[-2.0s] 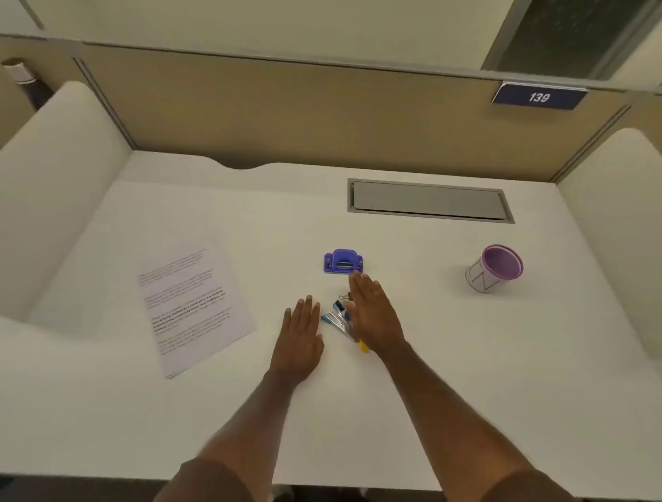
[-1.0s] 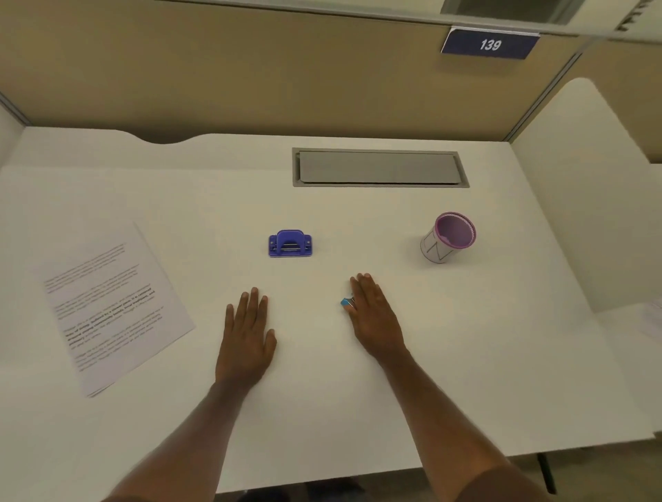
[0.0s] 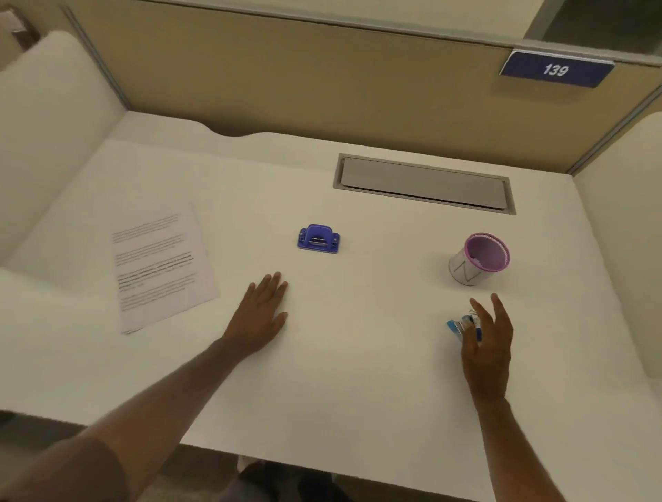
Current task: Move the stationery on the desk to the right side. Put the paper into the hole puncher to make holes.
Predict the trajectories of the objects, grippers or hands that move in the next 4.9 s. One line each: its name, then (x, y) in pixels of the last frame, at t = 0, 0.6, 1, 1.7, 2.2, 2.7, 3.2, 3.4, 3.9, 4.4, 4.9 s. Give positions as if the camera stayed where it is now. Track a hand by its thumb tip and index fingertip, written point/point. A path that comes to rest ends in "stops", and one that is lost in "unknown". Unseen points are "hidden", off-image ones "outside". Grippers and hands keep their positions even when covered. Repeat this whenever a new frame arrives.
stack of printed paper: (161, 268) (161, 268) (161, 268) (161, 268) (161, 268) (161, 268) (161, 268) (164, 260) (162, 260) (162, 258) (151, 256)
left hand: (284, 310)/(282, 282) (226, 309)/(238, 292) (161, 259)/(152, 235) (169, 259)/(155, 238) (168, 259)/(154, 236) (168, 259)/(153, 237) (168, 260)/(153, 236) (168, 260)/(154, 236) (167, 258)/(154, 237) (166, 259)/(154, 236) (111, 255)/(99, 236)
right hand: (471, 323)/(474, 300) (296, 279)/(282, 263) (203, 240)/(192, 232) (165, 196)/(170, 194) (155, 193)/(174, 198) (150, 197)/(179, 200) (140, 208)/(153, 209) (139, 207)/(152, 211) (133, 216)/(140, 209) (144, 219)/(147, 216) (161, 211)/(167, 208)

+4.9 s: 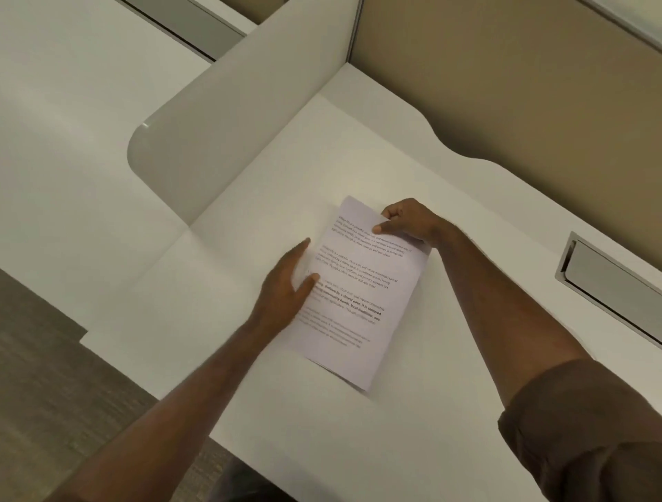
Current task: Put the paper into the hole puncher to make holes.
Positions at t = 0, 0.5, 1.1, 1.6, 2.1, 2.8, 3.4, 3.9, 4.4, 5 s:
stack of printed paper: (356, 292) (375, 304) (455, 393) (496, 420) (504, 416) (502, 401) (501, 397) (509, 398) (512, 403) (504, 392)
left hand: (314, 273)/(305, 240) (299, 280)/(308, 280) (392, 337)/(391, 351) (445, 347)/(431, 362) (456, 341)/(451, 363) (455, 325)/(445, 338) (451, 322)/(442, 333) (456, 322)/(449, 334) (458, 327)/(451, 343) (452, 318)/(443, 330)
right hand: (375, 234)/(382, 233) (433, 271)/(441, 278) (528, 402)/(526, 408) (561, 451)/(569, 463) (565, 449)/(571, 461) (571, 436)/(567, 444) (570, 432)/(568, 441) (577, 428)/(577, 441) (584, 431)/(579, 441) (574, 422)/(570, 431)

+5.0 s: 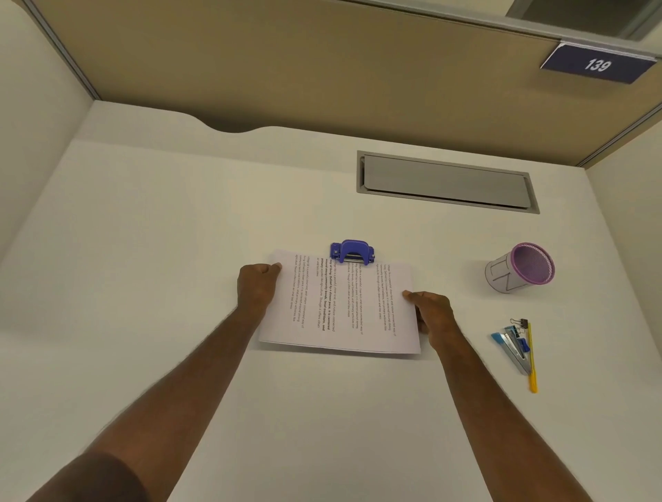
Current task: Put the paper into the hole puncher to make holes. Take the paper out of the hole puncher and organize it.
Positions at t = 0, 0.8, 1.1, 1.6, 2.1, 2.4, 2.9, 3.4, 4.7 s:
left hand: (278, 268)/(262, 281) (280, 256)/(271, 280) (260, 248)/(261, 262) (342, 238)/(339, 230) (382, 221)/(370, 202) (387, 221)/(368, 197) (385, 223)/(367, 195) (383, 221)/(363, 194) (308, 307)/(297, 278)
right hand: (403, 294)/(405, 303) (408, 289)/(410, 297) (421, 286)/(416, 297) (360, 297)/(382, 265) (357, 299)/(379, 267) (356, 301)/(379, 268) (357, 301)/(380, 269) (356, 301)/(380, 267) (424, 313)/(433, 298)

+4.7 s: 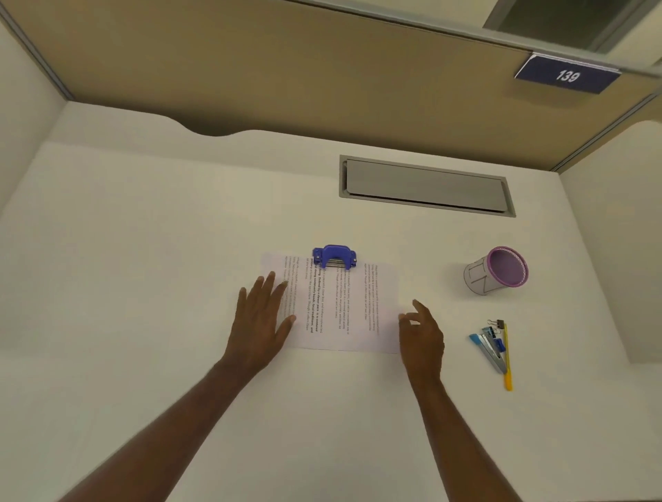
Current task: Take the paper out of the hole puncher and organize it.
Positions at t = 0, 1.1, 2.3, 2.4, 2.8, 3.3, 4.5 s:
stack of printed paper: (328, 303) (331, 303) (336, 309) (335, 314) (344, 323) (374, 292) (363, 297)
left hand: (291, 312)/(280, 284) (305, 313)/(285, 280) (299, 311)/(276, 274) (295, 310)/(270, 273) (277, 276)/(273, 249) (349, 271)/(357, 250) (326, 291)/(323, 281)
right hand: (405, 316)/(414, 301) (396, 301)/(396, 316) (385, 325)/(386, 326) (386, 330)/(386, 330) (404, 338)/(402, 335) (428, 261)/(419, 266) (394, 303)/(401, 292)

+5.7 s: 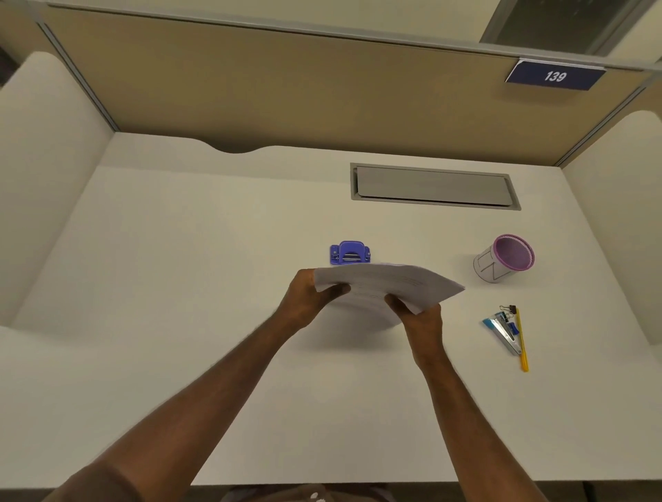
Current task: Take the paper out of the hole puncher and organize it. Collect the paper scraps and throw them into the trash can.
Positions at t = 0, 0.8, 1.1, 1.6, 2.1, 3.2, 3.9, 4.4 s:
stack of printed paper: (374, 290) (300, 301) (254, 315) (222, 306) stops
left hand: (348, 285)/(347, 270) (269, 286)/(268, 291) (222, 305)/(203, 316) (182, 295)/(165, 312) (156, 301)/(164, 304) (327, 308)/(314, 279) (311, 303)/(309, 278) (313, 303)/(309, 278)
right hand: (386, 297)/(402, 279) (312, 303)/(314, 290) (268, 310)/(273, 300) (256, 296)/(256, 299) (270, 298)/(268, 302) (408, 297)/(395, 294) (343, 287)/(331, 296) (380, 315)/(376, 329)

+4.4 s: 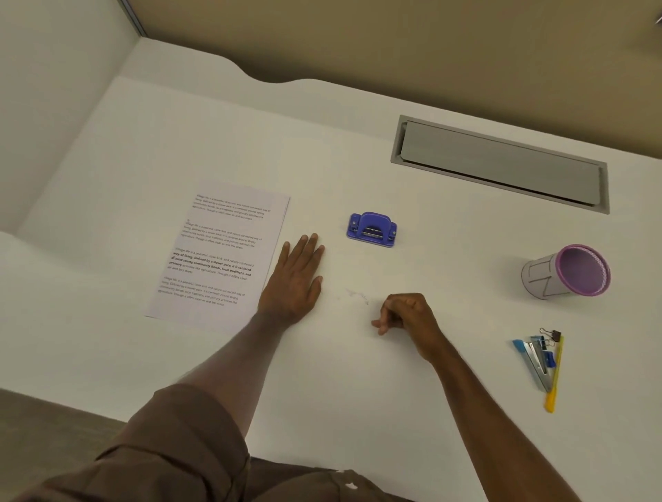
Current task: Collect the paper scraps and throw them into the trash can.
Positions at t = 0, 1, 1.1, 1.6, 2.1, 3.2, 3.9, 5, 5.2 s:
small paper scraps: (357, 296) (357, 296) (357, 296) (357, 296) (357, 296) (360, 282) hidden (579, 270) (578, 268)
right hand: (390, 306)/(381, 323) (361, 290)/(347, 305) (372, 288)/(362, 304) (380, 293)/(380, 315) (406, 275)/(400, 289) (359, 285)/(355, 275) (369, 296)/(361, 290) (589, 264)/(586, 266) (593, 261)/(595, 270)

